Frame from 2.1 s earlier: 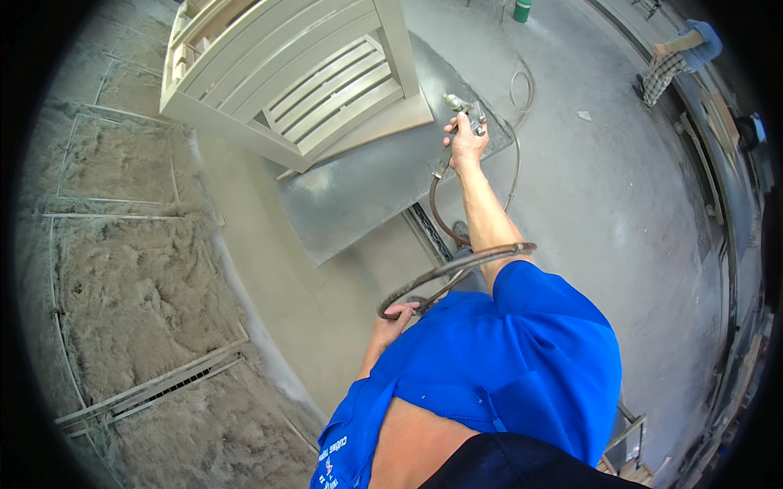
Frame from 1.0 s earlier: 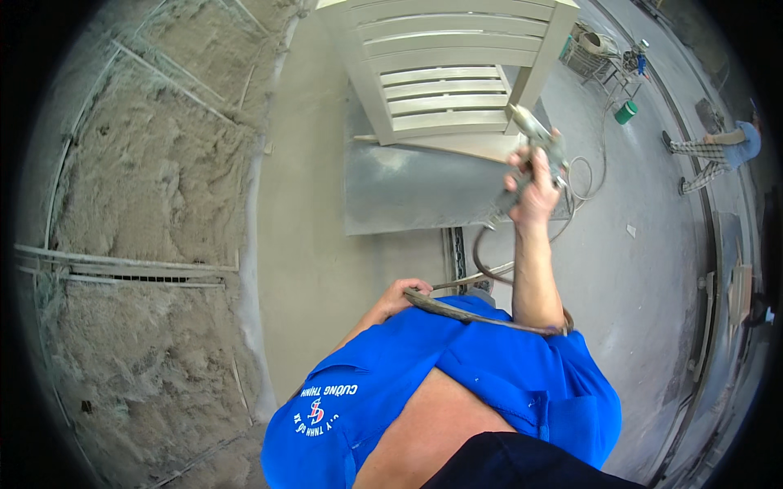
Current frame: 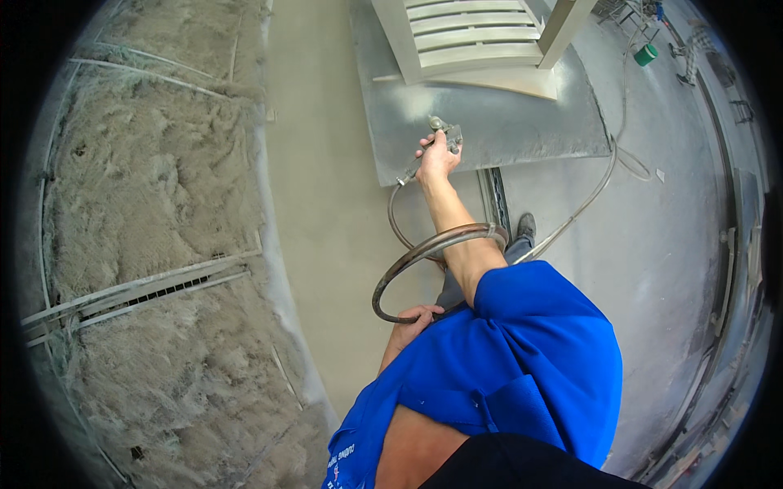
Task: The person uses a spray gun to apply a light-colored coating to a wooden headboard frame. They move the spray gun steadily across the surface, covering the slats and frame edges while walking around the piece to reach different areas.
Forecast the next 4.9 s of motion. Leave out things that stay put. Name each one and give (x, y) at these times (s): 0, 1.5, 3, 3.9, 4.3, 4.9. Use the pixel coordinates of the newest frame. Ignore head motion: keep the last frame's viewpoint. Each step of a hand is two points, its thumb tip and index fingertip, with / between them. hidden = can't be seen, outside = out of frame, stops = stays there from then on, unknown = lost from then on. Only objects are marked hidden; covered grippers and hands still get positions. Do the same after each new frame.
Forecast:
metal spray gun: (444, 136) (544, 65) (521, 49) (527, 22) (510, 57) (507, 92)
brown spray gun hose: (431, 246) (606, 196) (523, 247) (543, 282) (536, 234) (498, 229)
left hand: (430, 310)/(437, 317) (544, 233)/(538, 236) (432, 222)/(428, 226) (441, 216)/(438, 222) (433, 231)/(428, 236) (399, 241)/(398, 240)
right hand: (439, 131)/(445, 130) (537, 54)/(534, 57) (513, 52)/(520, 34) (528, 37)/(514, 10) (508, 65)/(507, 43) (498, 91)/(513, 78)

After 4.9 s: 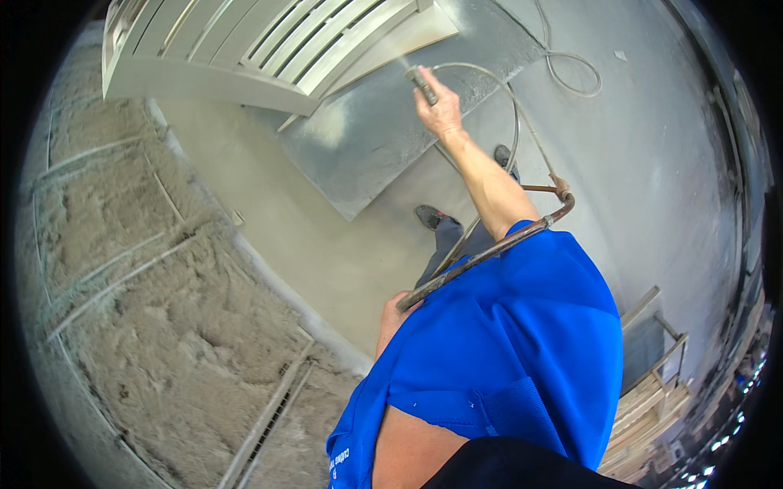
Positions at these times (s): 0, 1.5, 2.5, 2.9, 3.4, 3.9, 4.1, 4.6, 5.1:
metal spray gun: (423, 86) (578, 43) outside outside outside hidden outside outside outside
brown spray gun hose: (502, 247) (625, 196) (648, 27) outside outside outside outside (613, 1) outside
left hand: (420, 303)/(418, 300) (560, 215)/(559, 201) (620, 21)/(617, 15) outside outside outside outside outside outside
right hand: (414, 90)/(419, 66) (576, 36)/(570, 24) outside outside outside unknown

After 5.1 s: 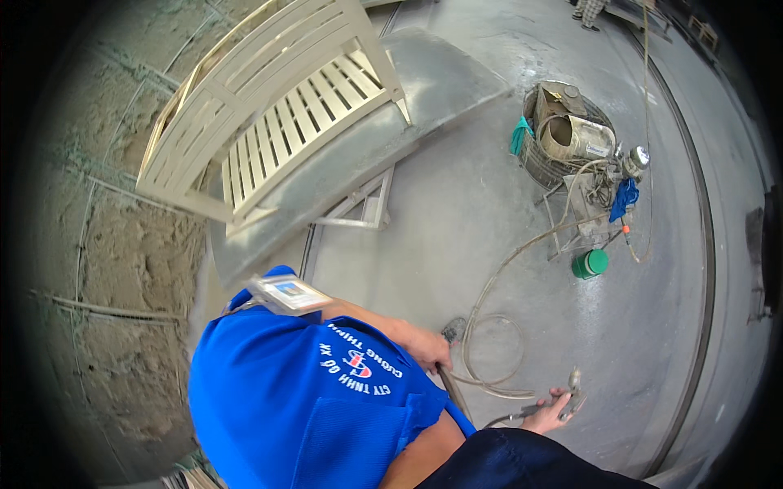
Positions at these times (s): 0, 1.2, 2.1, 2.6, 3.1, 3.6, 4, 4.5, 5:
metal spray gun: (568, 399) (649, 196) (642, 189) (636, 240) (631, 170) (508, 44) (441, 10) (402, 24) (375, 23)
brown spray gun hose: (454, 391) (581, 295) (563, 264) (559, 287) (589, 229) (526, 130) (472, 71) (461, 31) (437, 35)
left hand: (431, 375)/(439, 370) (529, 275)/(540, 271) (528, 252)/(537, 250) (527, 268)/(538, 267) (550, 227)/(557, 223) (459, 149)/(464, 141) (422, 102)/(419, 91) (431, 71)/(428, 71) (443, 87)/(441, 86)
right hand: (569, 391)/(581, 389) (639, 204)/(651, 187) (636, 184)/(647, 176) (631, 235)/(643, 233) (632, 170)/(638, 164) (507, 44)/(511, 37) (434, 6)/(440, 2) (396, 22)/(400, 22) (371, 19)/(375, 19)

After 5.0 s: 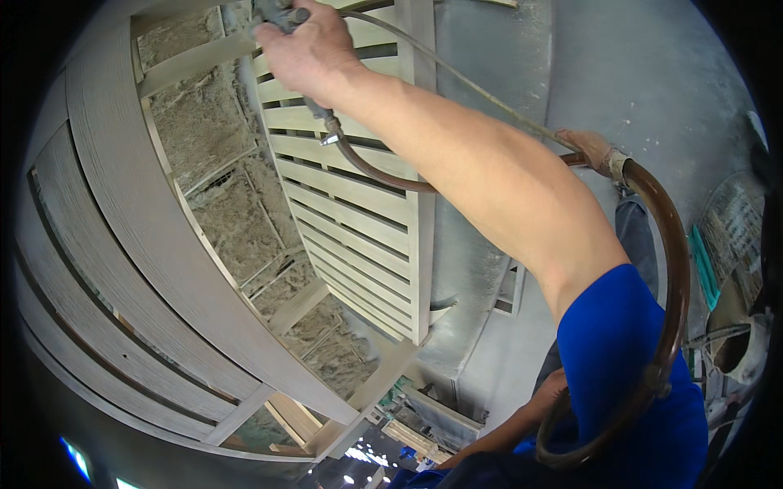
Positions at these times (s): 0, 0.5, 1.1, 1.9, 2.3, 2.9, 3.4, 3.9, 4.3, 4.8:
metal spray gun: (284, 17) (314, 93) (325, 109) (346, 153) (398, 117) (534, 385) (329, 220) (307, 218) (425, 356) (303, 230)
brown spray gun hose: (673, 318) (692, 349) (668, 433) outside outside outside outside outside outside (534, 482)
left hand: (594, 391)/(595, 382) (593, 394)/(594, 384) (607, 395)/(606, 390) (600, 409)/(600, 405) (595, 411)/(593, 406) (593, 418)/(590, 414) (601, 416)/(595, 412) (603, 414)/(598, 410) (603, 410)/(599, 409) (614, 405)/(608, 407)
right hand: (258, 26)/outside (259, 19)/(260, 4) (241, 66)/(249, 39) (256, 134)/(260, 139) (310, 105)/(319, 104) (452, 356)/(477, 304) (256, 223)/(267, 225) (255, 222)/(266, 227) (385, 345)/(396, 326) (281, 239)/(282, 231)

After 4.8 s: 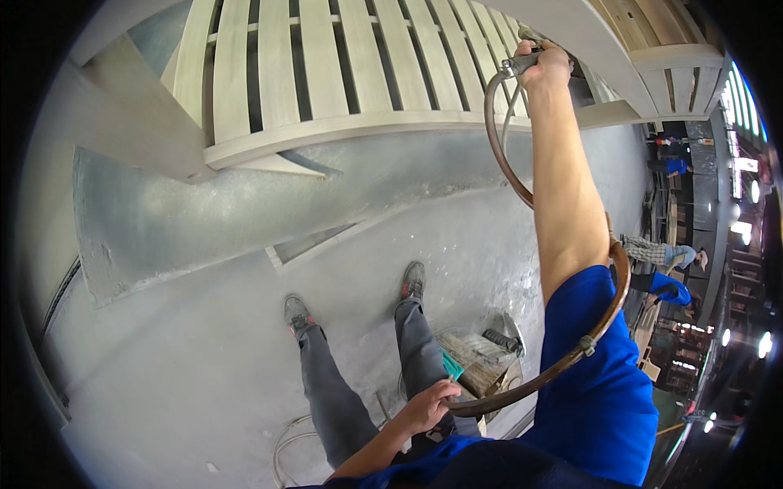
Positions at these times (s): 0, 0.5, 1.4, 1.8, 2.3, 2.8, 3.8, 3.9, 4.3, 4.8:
metal spray gun: (533, 57) (575, 147) (503, 41) (531, 173) (426, 23) (473, 162) (287, 39) (273, 49) (401, 292) (248, 140)
brown spray gun hose: (585, 347) (576, 405) (572, 349) (509, 468) (476, 403) (468, 475) (424, 460) (429, 477) outside outside
left hand: (447, 402)/(458, 393) (447, 405)/(454, 396) (443, 415)/(445, 406) (393, 444)/(400, 441) (378, 445)/(385, 435) (375, 457)/(380, 448) (369, 462)/(372, 452) (373, 462)/(375, 454) (360, 469)/(365, 462) (356, 472)/(358, 462)
right hand: (547, 47)/(538, 42) (582, 128)/(572, 123) (521, 26)/(510, 19) (542, 154)/(530, 147) (449, 15)/(448, 18) (479, 138)/(464, 129) outside outside (398, 262)/(398, 249) (282, 75)/(279, 82)

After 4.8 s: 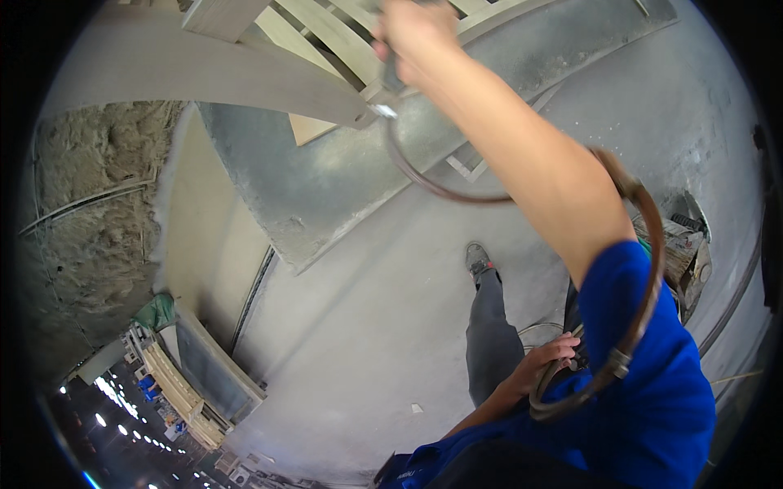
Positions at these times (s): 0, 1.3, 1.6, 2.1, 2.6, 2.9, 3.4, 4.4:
metal spray gun: (394, 55) outside outside (551, 17) (574, 50) (568, 13) (584, 33) (698, 43)
brown spray gun hose: (624, 355) (603, 258) (617, 248) (723, 275) (735, 245) (728, 219) (725, 226) (712, 244)
right hand: (388, 3)/(390, 10) outside outside outside (563, 31)/(548, 40) (566, 4)/(552, 17) (587, 30)/(564, 30) (699, 36)/(702, 44)

